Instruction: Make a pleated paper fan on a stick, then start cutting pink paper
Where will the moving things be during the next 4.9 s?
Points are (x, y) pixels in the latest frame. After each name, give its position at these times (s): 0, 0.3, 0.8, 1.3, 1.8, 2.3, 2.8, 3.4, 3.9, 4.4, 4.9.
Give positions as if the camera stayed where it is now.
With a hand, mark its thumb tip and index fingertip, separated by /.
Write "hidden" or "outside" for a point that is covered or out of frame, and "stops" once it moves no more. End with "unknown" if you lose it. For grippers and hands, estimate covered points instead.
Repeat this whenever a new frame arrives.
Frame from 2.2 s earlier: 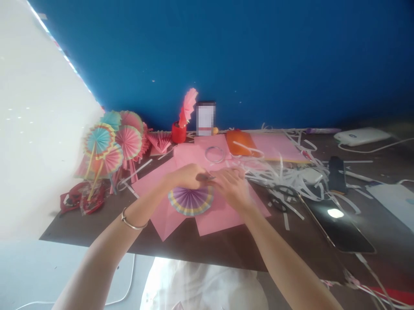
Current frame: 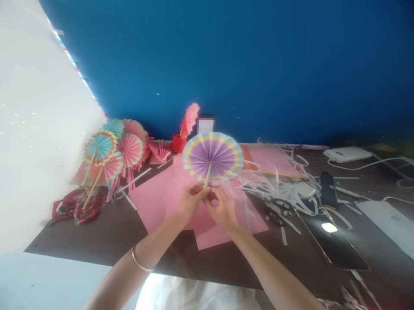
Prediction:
purple pleated paper fan: (212, 158) (213, 157) (222, 164) (228, 165) (229, 166) (230, 167) (229, 166) (229, 166) (229, 168) (228, 172) (235, 183)
left hand: (212, 190)/(209, 190) (209, 187)/(209, 187) (214, 191)/(213, 190) (212, 190)/(213, 193) (210, 189)/(213, 190) (209, 187)/(212, 187) (211, 187)/(213, 187) (211, 188)/(213, 190) (206, 190)/(210, 185) (197, 188)/(202, 182) (200, 192)/(205, 190)
right hand: (206, 194)/(205, 195) (210, 192)/(214, 188) (219, 181)/(220, 185) (218, 182)/(219, 175) (216, 183)/(217, 178) (216, 184)/(216, 179) (221, 182)/(219, 176) (220, 181)/(220, 176) (221, 182)/(224, 174) (219, 185)/(214, 182) (222, 189)/(213, 192)

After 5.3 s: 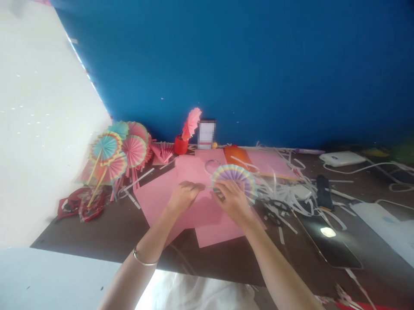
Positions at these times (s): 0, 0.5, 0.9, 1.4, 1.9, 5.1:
purple pleated paper fan: (234, 183) (236, 186) (241, 179) (216, 144) (123, 134) (124, 135)
teal pleated fan with yellow rim: (105, 147) (105, 147) (105, 147) (105, 147) (105, 147) (150, 139)
left hand: (197, 189)/(204, 189) (203, 193)/(204, 190) (201, 189)/(203, 187) (182, 177)/(184, 164) (112, 176)/(108, 168) (126, 179)/(130, 176)
right hand: (214, 191)/(214, 189) (223, 190)/(215, 192) (225, 185)/(218, 186) (237, 180)/(242, 170) (225, 185)/(222, 180) unknown

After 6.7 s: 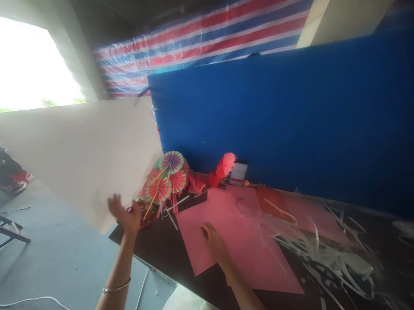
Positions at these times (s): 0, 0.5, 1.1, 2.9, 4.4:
large white board: (97, 155) (95, 148) hidden (95, 150) (181, 167)
left hand: (136, 201)/(118, 195) (113, 221)/(110, 225) unknown
right hand: (203, 229)/(199, 230) (202, 228)/(198, 229) (200, 229)/(197, 230) (205, 232)/(200, 226) outside

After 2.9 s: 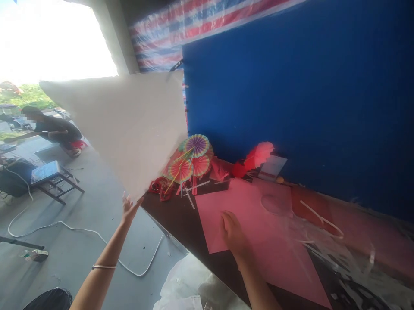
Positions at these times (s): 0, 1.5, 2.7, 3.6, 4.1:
large white board: (131, 124) (214, 146) stops
red-orange paper sheets: (312, 209) (312, 209) (312, 209) (319, 204) (340, 198)
left hand: (142, 198)/(130, 191) (228, 234)/(241, 235) (302, 215)/(304, 208) (308, 214)/(314, 214) (327, 182)/(326, 181)
right hand: (223, 218)/(219, 212) outside outside outside outside

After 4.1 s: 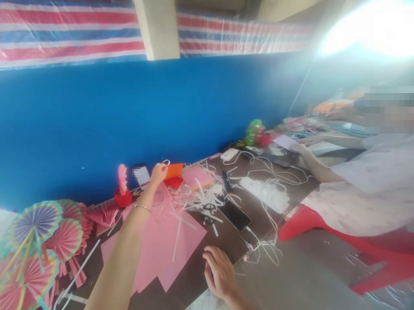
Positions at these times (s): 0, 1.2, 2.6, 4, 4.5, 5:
stack of colored square paper: hidden (198, 177) (198, 187) (197, 186) (192, 180) (188, 180)
red-orange paper sheets: (173, 171) (166, 189) stops
left hand: (165, 167)/(166, 166) (196, 189)/(195, 188) (184, 189)/(183, 189) (186, 180)/(184, 180) (175, 170)/(175, 167) (180, 197)/(179, 194)
right hand: (210, 264)/(203, 258) (211, 266)/(204, 261) (212, 266)/(204, 261) (212, 268)/(203, 261) (212, 223)/(209, 221) (206, 211)/(203, 202)

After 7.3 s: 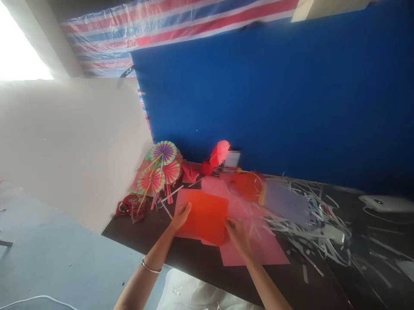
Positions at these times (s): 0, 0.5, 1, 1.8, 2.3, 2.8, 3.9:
stack of colored square paper: (203, 216) (190, 201) (196, 208) (182, 193) (168, 190) (192, 204) (268, 186)
orange paper sheet: hidden hidden hidden (216, 212) (201, 211) (225, 208) (225, 208)
left hand: (191, 203)/(189, 213) (179, 197)/(180, 203) (180, 198)/(184, 199) (169, 194)/(173, 196) (158, 194)/(163, 191) (180, 199)/(181, 197) (253, 182)/(245, 175)

